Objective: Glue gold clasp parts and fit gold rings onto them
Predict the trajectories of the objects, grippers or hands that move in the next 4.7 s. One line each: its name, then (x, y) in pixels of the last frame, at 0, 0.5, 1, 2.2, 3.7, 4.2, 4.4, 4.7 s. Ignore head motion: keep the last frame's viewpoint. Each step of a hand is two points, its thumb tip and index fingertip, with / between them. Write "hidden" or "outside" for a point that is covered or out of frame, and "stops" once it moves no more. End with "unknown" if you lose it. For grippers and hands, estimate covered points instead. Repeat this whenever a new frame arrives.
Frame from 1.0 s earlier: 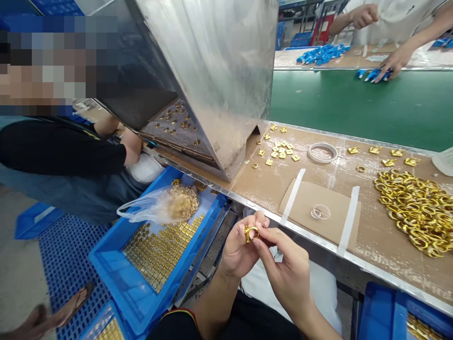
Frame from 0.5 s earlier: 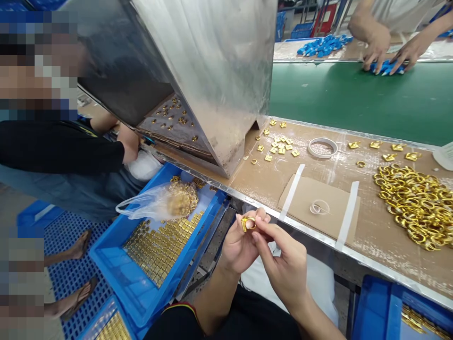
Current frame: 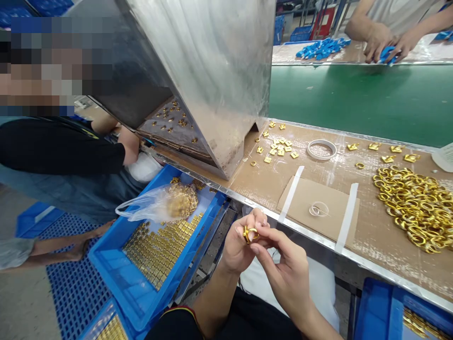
gold clasp with ring: (250, 234) (251, 252) (252, 254) (257, 239) (297, 260) outside outside outside
left hand: (240, 227)/(249, 242) (249, 251)/(251, 261) (261, 252)/(250, 263) (252, 230)/(253, 248) (280, 271)/(282, 242) (328, 290)/(332, 293) (352, 309)/(353, 311) (359, 312)/(353, 310)
right hand: (252, 243)/(253, 230) (250, 262)/(251, 240) (260, 252)/(256, 255) (265, 239)/(263, 247) (298, 275)/(311, 250) outside outside outside

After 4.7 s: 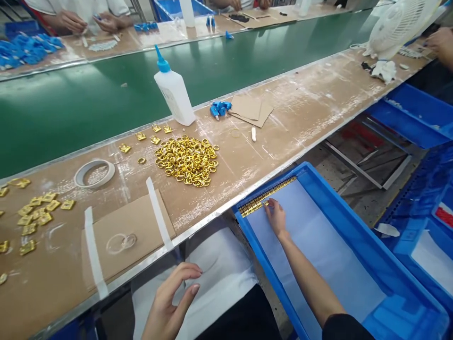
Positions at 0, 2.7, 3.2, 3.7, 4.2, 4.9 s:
square gold clasp part: (28, 247) (28, 247) (36, 246) (29, 281) outside (78, 319)
left hand: (196, 285)/(199, 283) (17, 328)/(50, 328) (30, 253)/(34, 245) (13, 295)/(26, 276) outside/(53, 335) (78, 329)/(94, 299)

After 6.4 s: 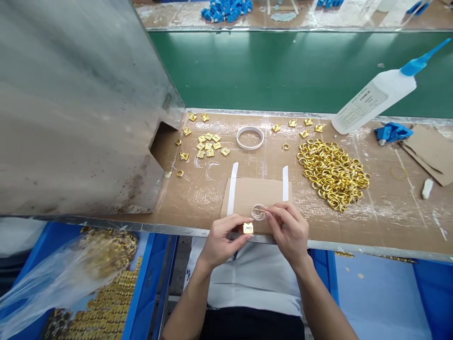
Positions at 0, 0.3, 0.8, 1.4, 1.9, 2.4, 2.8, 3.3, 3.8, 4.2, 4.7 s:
thin wooden glue pick: (265, 211) (268, 208) (269, 211) (267, 218) (265, 225) stops
right hand: (268, 211)/(263, 212) (273, 208)/(269, 211) (280, 209)/(274, 210) (282, 216)/(276, 217) (273, 226)/(267, 226) (270, 227)/(265, 226) (270, 227)/(266, 227) (270, 226)/(266, 226) (270, 227)/(266, 227) (269, 227)/(267, 229) (274, 226)/(271, 227)

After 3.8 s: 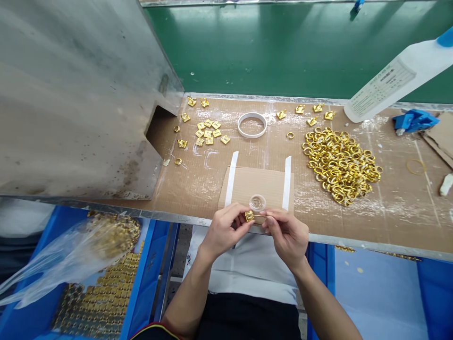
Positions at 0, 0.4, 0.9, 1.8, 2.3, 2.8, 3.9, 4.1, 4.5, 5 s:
thin wooden glue pick: (261, 216) (261, 216) (262, 218) (263, 203) (267, 201) (262, 216) stops
right hand: (268, 218)/(263, 218) (267, 219)/(264, 220) (272, 218)/(269, 219) (268, 201)/(263, 204) (278, 200)/(271, 202) (270, 217)/(266, 217) stops

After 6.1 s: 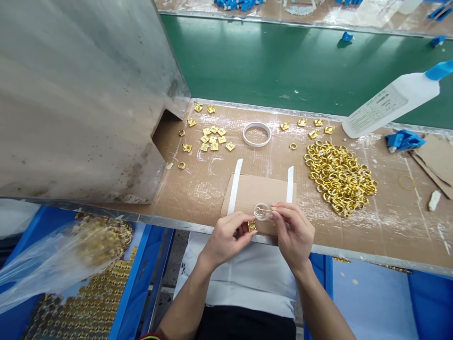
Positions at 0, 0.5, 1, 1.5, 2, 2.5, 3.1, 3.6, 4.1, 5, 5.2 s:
thin wooden glue pick: (268, 212) (272, 217) (267, 226) (266, 227) (266, 226) (267, 227) (266, 227) (266, 227) (266, 226) (268, 225) (270, 213)
right hand: (275, 211)/(270, 214) (286, 217)/(281, 217) (274, 228)/(270, 228) (273, 229)/(269, 228) (274, 228)/(270, 229) (274, 228)/(270, 229) (273, 229)/(269, 230) (274, 229)/(270, 230) (275, 229)/(270, 229) (280, 228)/(275, 227) (277, 217)/(273, 219)

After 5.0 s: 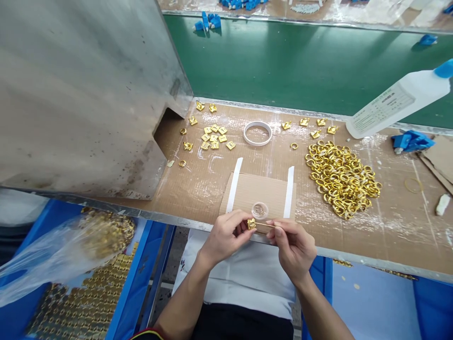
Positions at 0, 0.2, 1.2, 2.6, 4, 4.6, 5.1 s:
thin wooden glue pick: (266, 225) (267, 213) (266, 227) (270, 216) (262, 225) stops
right hand: (277, 228)/(273, 227) (275, 216)/(271, 219) (275, 231)/(273, 230) (279, 221)/(274, 223) (269, 228)/(266, 227) (270, 228)/(267, 227) (274, 227)/(270, 226)

